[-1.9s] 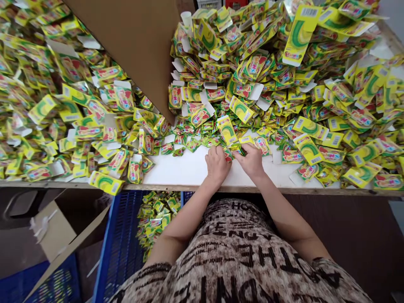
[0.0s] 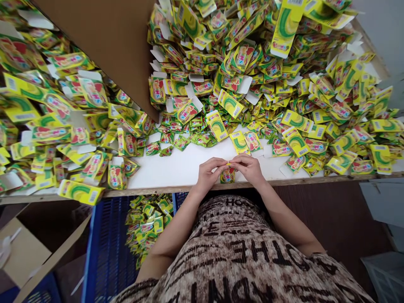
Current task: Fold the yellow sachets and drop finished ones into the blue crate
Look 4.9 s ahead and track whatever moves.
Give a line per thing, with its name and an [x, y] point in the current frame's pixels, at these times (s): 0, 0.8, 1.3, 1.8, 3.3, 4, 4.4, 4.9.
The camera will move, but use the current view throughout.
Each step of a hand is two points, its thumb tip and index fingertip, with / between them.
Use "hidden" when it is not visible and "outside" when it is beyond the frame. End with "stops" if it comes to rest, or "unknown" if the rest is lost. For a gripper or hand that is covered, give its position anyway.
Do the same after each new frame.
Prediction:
yellow-green carton: [227, 173] [177, 220] hidden hidden hidden hidden hidden hidden
yellow-green carton: [252, 141] [252, 141] [252, 141] [235, 166] [232, 168] [229, 169] [229, 169] [229, 173]
bunch of small yellow sachets: hidden [245, 139] [253, 137] [245, 148] [239, 157] [231, 161] [227, 164] hidden
left hand: [229, 168]/[229, 165] [182, 213]/[188, 202] [166, 219]/[163, 219] [224, 169]/[228, 163] [240, 170]/[234, 165] [238, 173]/[235, 165] [241, 174]/[237, 167] [240, 176]/[238, 172]
right hand: [230, 164]/[229, 163] [248, 145]/[243, 136] [256, 136]/[263, 137] [251, 156]/[245, 153] [242, 161]/[237, 157] [235, 157]/[231, 160] [236, 162]/[230, 165] [229, 178]/[228, 174]

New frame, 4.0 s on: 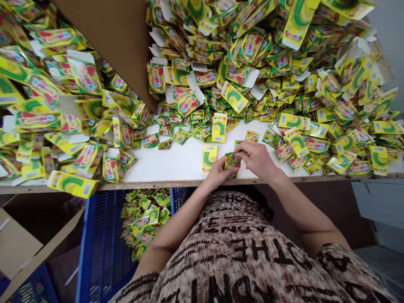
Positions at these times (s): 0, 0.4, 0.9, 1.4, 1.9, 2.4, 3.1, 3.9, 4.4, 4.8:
yellow-green carton: [232, 165] [232, 165] [233, 169] [233, 167] [234, 168] [234, 170] [216, 171] hidden hidden hidden
yellow-green carton: [209, 158] [209, 158] [209, 158] [209, 158] [209, 158] [209, 158] [209, 158] [210, 160] [219, 157] [224, 162]
bunch of small yellow sachets: hidden hidden hidden hidden hidden hidden [266, 137] [240, 148] [243, 145] [245, 141]
left hand: [240, 169]/[237, 161] [244, 170]/[239, 163] [243, 172]/[240, 169] [233, 161]/[237, 157] [234, 158]/[233, 154] [236, 162]/[236, 158] [218, 168]/[219, 158] [200, 163]/[217, 155] [220, 162]/[221, 156] [224, 161]/[223, 162]
right hand: [239, 153]/[234, 156] [239, 158]/[233, 161] [232, 174]/[230, 170] [244, 158]/[242, 155] [240, 157]/[236, 155] [239, 161]/[238, 157] [269, 142]/[266, 134] [237, 146]/[245, 142] [242, 142]/[247, 139] [239, 144]/[238, 137]

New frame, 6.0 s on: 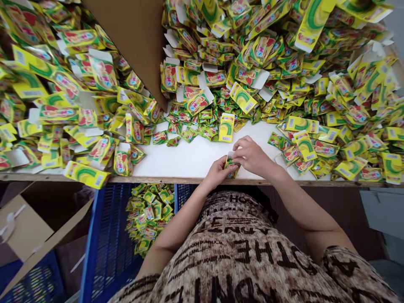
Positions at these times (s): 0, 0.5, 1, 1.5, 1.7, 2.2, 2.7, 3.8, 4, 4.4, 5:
yellow-green carton: [232, 167] [231, 169] [232, 167] [233, 166] [232, 168] [232, 169] [221, 172] hidden hidden hidden hidden
left hand: [238, 167]/[237, 162] [231, 160]/[234, 159] [230, 155]/[229, 151] [234, 161]/[233, 155] [234, 163]/[232, 157] [233, 164]/[233, 158] [219, 171]/[219, 160] [215, 156]/[219, 153] [220, 164]/[217, 161] [231, 168]/[223, 165] [238, 167]/[229, 165]
right hand: [233, 159]/[233, 163] [236, 161]/[234, 158] [233, 156]/[232, 154] [234, 162]/[235, 157] [234, 162]/[234, 157] [237, 159]/[236, 157] [263, 112]/[271, 107] [247, 153]/[247, 143] [249, 154]/[247, 147] [242, 163]/[246, 157] [245, 161]/[246, 158]

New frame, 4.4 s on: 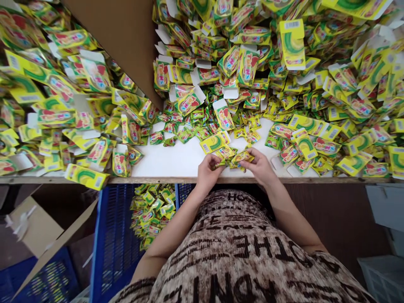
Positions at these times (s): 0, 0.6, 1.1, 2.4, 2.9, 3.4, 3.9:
yellow-green carton: [215, 141] [215, 141] [215, 141] [232, 161] [230, 164] [228, 164] [229, 168]
bunch of small yellow sachets: [240, 157] [240, 158] [233, 167] [243, 149] [241, 156] hidden hidden
left hand: [227, 167]/[220, 164] [235, 166]/[226, 164] [232, 163]/[229, 164] [238, 161]/[235, 160] [239, 167]/[237, 163] [237, 166]/[236, 162] [232, 163]/[236, 156]
right hand: [238, 161]/[243, 156] [241, 159]/[244, 156] [232, 167]/[236, 163] [243, 151]/[239, 146] [239, 163]/[234, 156] [228, 171]/[227, 170] [233, 163]/[233, 162]

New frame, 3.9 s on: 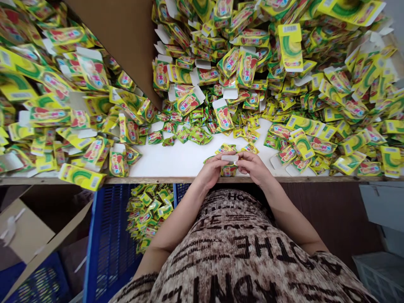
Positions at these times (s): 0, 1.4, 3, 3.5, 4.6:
yellow-green carton: [223, 115] [223, 115] [239, 155] [234, 164] [234, 166]
bunch of small yellow sachets: hidden hidden [266, 139] [238, 152] hidden
left hand: [232, 162]/[235, 155] [231, 165]/[232, 158] [240, 154]/[234, 150] [239, 164]/[234, 162] [240, 166]/[237, 163]
right hand: [233, 162]/[233, 161] [233, 161]/[231, 160] [260, 141]/[268, 134] [238, 153]/[236, 155] [236, 164]/[235, 162]

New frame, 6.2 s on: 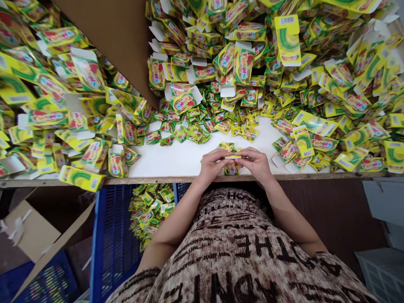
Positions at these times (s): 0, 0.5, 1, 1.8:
left hand: [234, 162]/[233, 155] [232, 163]/[233, 155] [226, 161]/[227, 152] [227, 148]/[220, 147]
right hand: [235, 161]/[235, 154] [236, 161]/[234, 154] [248, 152]/[245, 147] [241, 152]/[245, 150]

